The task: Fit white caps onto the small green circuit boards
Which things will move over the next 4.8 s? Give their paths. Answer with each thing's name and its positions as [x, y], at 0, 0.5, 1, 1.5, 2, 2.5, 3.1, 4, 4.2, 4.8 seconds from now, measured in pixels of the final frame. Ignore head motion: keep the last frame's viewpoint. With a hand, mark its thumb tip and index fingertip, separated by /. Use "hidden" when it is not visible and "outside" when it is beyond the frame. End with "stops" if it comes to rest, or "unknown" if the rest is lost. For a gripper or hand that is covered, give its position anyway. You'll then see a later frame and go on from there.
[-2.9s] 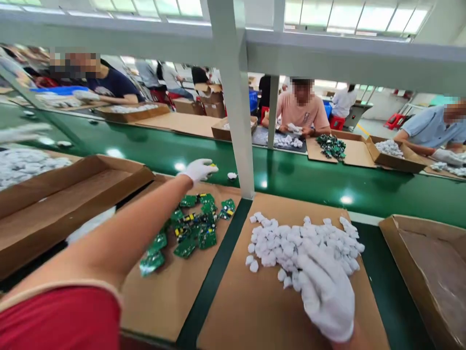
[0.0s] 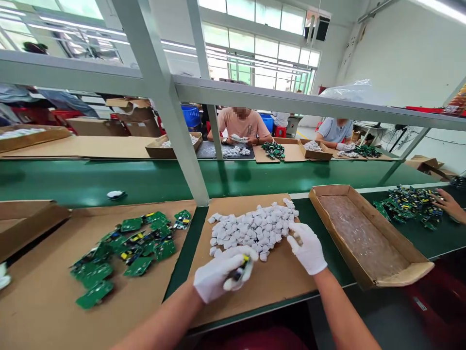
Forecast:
small green circuit board: [240, 269] [248, 246] [250, 246] [251, 246] [256, 244] [257, 247] [257, 245] [255, 239] [253, 234] [251, 238]
left hand: [243, 259]/[254, 264] [248, 235]/[260, 236] [252, 237]/[260, 237] [254, 235]/[262, 236] [254, 239]/[263, 236] [255, 243]/[263, 240] [255, 240]/[263, 241] [259, 242]/[264, 233] [256, 235]/[264, 232] [258, 240]/[259, 245]
right hand: [292, 238]/[289, 226] [288, 228]/[284, 224] [279, 229]/[284, 229] [296, 234]/[293, 240] [282, 279]/[279, 252] [296, 262]/[297, 243] [307, 221]/[309, 222] [264, 245]/[260, 239] [262, 243]/[257, 233] [258, 249]/[253, 238]

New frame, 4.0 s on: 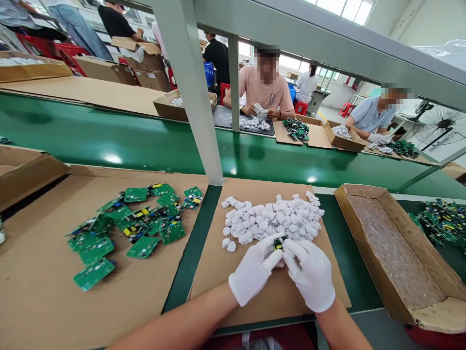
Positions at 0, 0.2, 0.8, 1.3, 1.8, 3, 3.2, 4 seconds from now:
left hand: [288, 251]/[292, 237] [288, 245]/[293, 239] [289, 252]/[285, 253] [286, 245]/[296, 249] [286, 244]/[293, 247] [293, 251]/[294, 253] [291, 250]/[296, 250] [297, 264]/[298, 253]
right hand: [290, 253]/[285, 243] [291, 253]/[284, 238] [283, 256]/[279, 243] [281, 252]/[285, 232] [284, 255]/[278, 246] [287, 245]/[285, 227] stops

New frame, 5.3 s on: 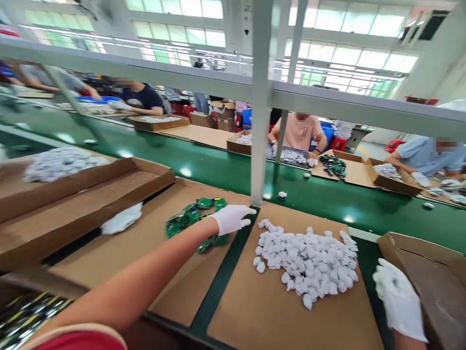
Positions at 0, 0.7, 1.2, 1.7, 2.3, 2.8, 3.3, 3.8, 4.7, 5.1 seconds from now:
small green circuit board: [238, 214] [238, 214] [234, 215] [252, 212] [297, 264] [293, 265] [295, 266] [298, 268] [295, 276] [294, 275]
left hand: [251, 220]/[257, 212] [245, 206]/[243, 203] [237, 200]/[237, 200] [253, 207]/[259, 207] [298, 245]/[312, 258] [294, 243]/[303, 258] [297, 251]/[304, 261] [299, 253]/[307, 262] [302, 261]/[312, 266] [302, 260]/[311, 270]

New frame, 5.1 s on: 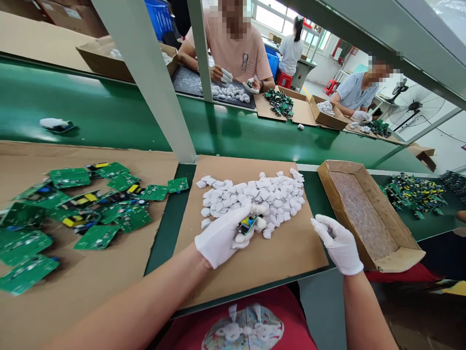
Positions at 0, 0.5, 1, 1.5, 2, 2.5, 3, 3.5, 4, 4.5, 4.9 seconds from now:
small green circuit board: [248, 224] [245, 210] [246, 197] [251, 204] [249, 205] [250, 208] [265, 219] stops
left hand: [255, 207]/[266, 212] [249, 200]/[256, 203] [252, 202]/[260, 195] [260, 214]/[262, 209] [258, 208]/[266, 208] [262, 215]/[259, 217] [264, 227]/[276, 214] [268, 219]/[271, 223] [268, 219]/[271, 228] [272, 227]/[275, 227] [264, 220]/[275, 226]
right hand: [316, 224]/[318, 213] [258, 218]/[258, 212] [268, 211]/[267, 199] [268, 214]/[265, 208] [265, 218]/[263, 198] [259, 218]/[250, 212] [260, 221]/[263, 200] [260, 226]/[262, 203] [261, 229]/[260, 204] [266, 219]/[259, 207] [270, 216]/[260, 208]

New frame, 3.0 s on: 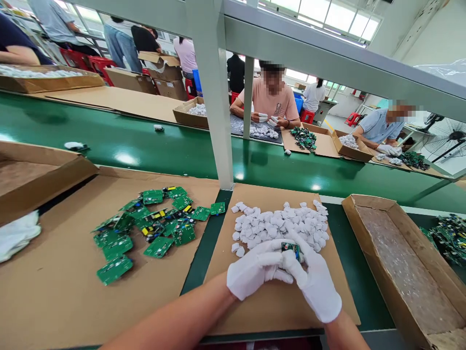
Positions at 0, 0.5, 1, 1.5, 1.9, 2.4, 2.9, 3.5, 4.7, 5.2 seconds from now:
small green circuit board: [293, 252] [290, 253] [294, 254] [294, 253] [296, 254] [298, 250] [298, 249] [297, 250] hidden [223, 174]
left hand: [293, 261]/[303, 248] [295, 252]/[297, 257] [295, 252]/[297, 262] [299, 262]/[301, 262] [292, 253]/[301, 260] [295, 253]/[298, 261] [296, 252]/[301, 267] [293, 251]/[302, 257] [261, 169]/[258, 166] [221, 215]/[225, 206]
right hand: [287, 253]/[289, 231] [286, 258]/[288, 233] [287, 262]/[286, 235] [292, 252]/[285, 237] [297, 249]/[286, 238] [293, 254]/[289, 237] [293, 251]/[288, 236] [291, 254]/[288, 237] unknown

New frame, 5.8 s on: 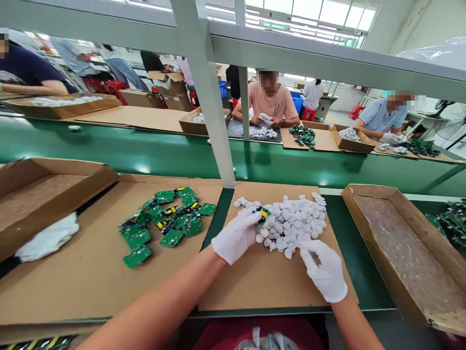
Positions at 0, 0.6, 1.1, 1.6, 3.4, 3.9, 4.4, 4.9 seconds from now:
small green circuit board: [261, 216] [279, 234] [281, 233] [280, 233] [263, 236] [277, 234] [275, 225] [277, 224]
left hand: [265, 212]/[269, 211] [283, 241]/[284, 242] [285, 242]/[288, 244] [286, 243]/[288, 242] [279, 239]/[291, 231] [289, 251]/[294, 235] [279, 233]/[287, 233] [283, 234]/[290, 231]

